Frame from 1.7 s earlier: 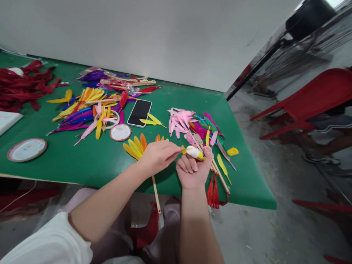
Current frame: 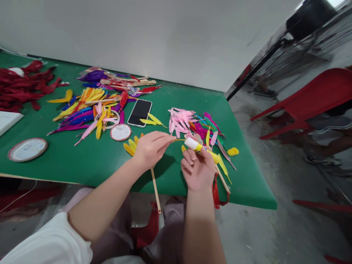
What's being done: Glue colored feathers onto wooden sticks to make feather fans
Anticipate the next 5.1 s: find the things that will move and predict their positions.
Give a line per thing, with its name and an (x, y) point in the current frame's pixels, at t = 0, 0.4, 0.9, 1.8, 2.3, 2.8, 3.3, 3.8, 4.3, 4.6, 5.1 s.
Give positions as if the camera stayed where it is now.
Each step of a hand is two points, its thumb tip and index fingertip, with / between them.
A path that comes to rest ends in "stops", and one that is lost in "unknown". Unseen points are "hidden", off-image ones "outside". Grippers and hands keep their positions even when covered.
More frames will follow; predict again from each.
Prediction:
yellow-orange feather: (176, 140) (178, 144) (181, 151) (180, 147) (181, 149) (179, 148) (179, 149) (180, 150) (176, 143) (175, 142) (176, 146)
left hand: (171, 141)/(176, 139) (174, 146)/(179, 143) (177, 151)/(183, 149) (175, 148)/(182, 147) (175, 149)/(182, 148) (175, 149)/(181, 148) (175, 149)/(181, 148) (174, 149)/(181, 149) (172, 143)/(176, 142) (172, 143)/(176, 142) (173, 145)/(177, 145)
right hand: (202, 147)/(197, 145) (201, 143)/(192, 152) (203, 141)/(193, 153) (202, 141)/(192, 153) (202, 141)/(193, 153) (202, 143)/(194, 154) (202, 144)/(194, 151) (201, 143)/(194, 151) (198, 146)/(194, 142) (195, 145)/(193, 146) (197, 144)/(193, 148)

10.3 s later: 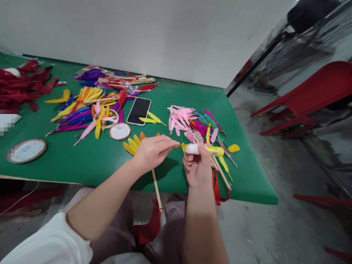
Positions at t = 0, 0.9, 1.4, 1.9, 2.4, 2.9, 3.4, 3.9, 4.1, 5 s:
yellow glue stick with white tip: (205, 150) (204, 150) (203, 149) (202, 149) (199, 149) (196, 149) (195, 149) (193, 148) (191, 148) (199, 148)

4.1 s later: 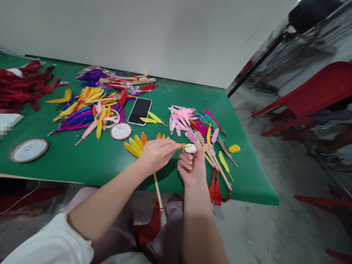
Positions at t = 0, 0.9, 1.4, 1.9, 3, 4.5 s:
yellow glue stick with white tip: (192, 148) (199, 148) (200, 148) (201, 148) (200, 148) (198, 148)
yellow-orange feather: (180, 147) (174, 143) (174, 144) (176, 145) (176, 145) (179, 144)
right hand: (199, 138)/(192, 152) (197, 144)/(190, 146) (197, 143)/(191, 147) (197, 143)/(190, 145) (197, 143)/(190, 147) (200, 139)/(193, 152)

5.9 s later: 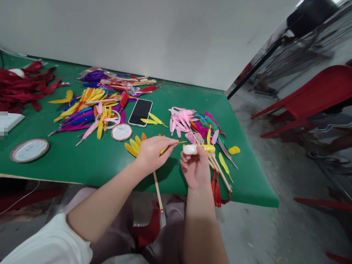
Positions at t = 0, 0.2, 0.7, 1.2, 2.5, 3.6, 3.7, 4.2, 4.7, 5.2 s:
yellow-orange feather: (174, 145) (176, 148) (178, 149) (179, 152) (175, 155) (174, 146) (175, 149) (175, 149) (178, 145) (176, 142)
left hand: (174, 145)/(178, 143) (177, 148)/(180, 146) (178, 151)/(183, 148) (180, 153)/(183, 151) (181, 154)/(182, 152) (178, 148)/(181, 146) (179, 150)/(183, 147) (178, 149)/(181, 145) (175, 149)/(182, 143) (173, 145)/(179, 141)

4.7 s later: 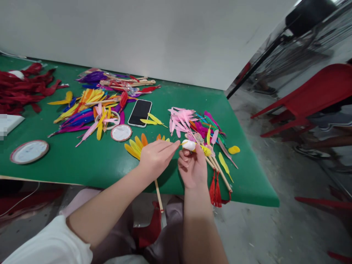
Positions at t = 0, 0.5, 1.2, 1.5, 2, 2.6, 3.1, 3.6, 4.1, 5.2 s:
yellow glue stick with white tip: (196, 147) (192, 147) (188, 148) (189, 148) (189, 148) (191, 148) (196, 149) (198, 149) (199, 149) (196, 148)

